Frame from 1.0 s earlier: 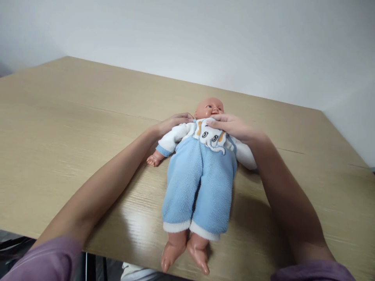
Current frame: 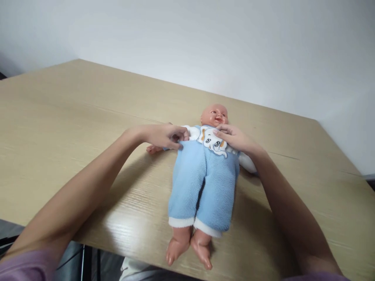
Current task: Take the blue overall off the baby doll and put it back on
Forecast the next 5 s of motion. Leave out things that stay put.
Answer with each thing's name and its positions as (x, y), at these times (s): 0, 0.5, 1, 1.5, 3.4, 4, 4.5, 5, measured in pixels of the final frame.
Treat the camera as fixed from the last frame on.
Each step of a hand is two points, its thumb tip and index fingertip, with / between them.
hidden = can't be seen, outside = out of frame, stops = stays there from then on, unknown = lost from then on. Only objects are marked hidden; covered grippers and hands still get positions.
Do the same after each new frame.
left hand: (181, 150)/(184, 145) (214, 139)/(216, 134) (234, 145)/(234, 143) (238, 153)/(245, 144) (230, 130)/(224, 133) (226, 130)/(222, 129) (226, 136)/(225, 133) (224, 136)/(221, 131)
right hand: (212, 132)/(213, 136) (255, 174)/(259, 162) (259, 172)/(262, 159) (236, 146)/(239, 140) unknown

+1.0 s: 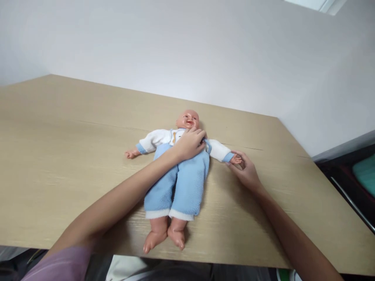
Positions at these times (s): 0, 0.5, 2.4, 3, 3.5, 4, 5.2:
left hand: (204, 142)/(205, 141) (204, 148)/(209, 139) (200, 131)/(195, 134) (196, 131)/(193, 131) (198, 136)/(197, 133) (192, 136)/(191, 131) (161, 143)/(157, 148)
right hand: (227, 163)/(230, 153) (204, 143)/(208, 138) unknown

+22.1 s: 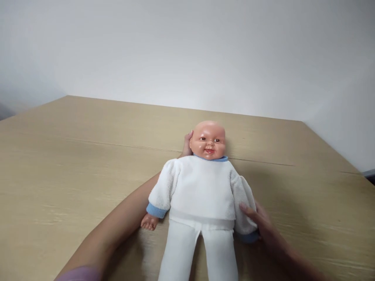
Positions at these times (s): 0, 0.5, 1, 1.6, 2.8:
baby doll in white top: (203, 207) (201, 189) stops
right hand: (239, 200)/(233, 189) (236, 200)/(243, 179) (234, 201)/(242, 179) stops

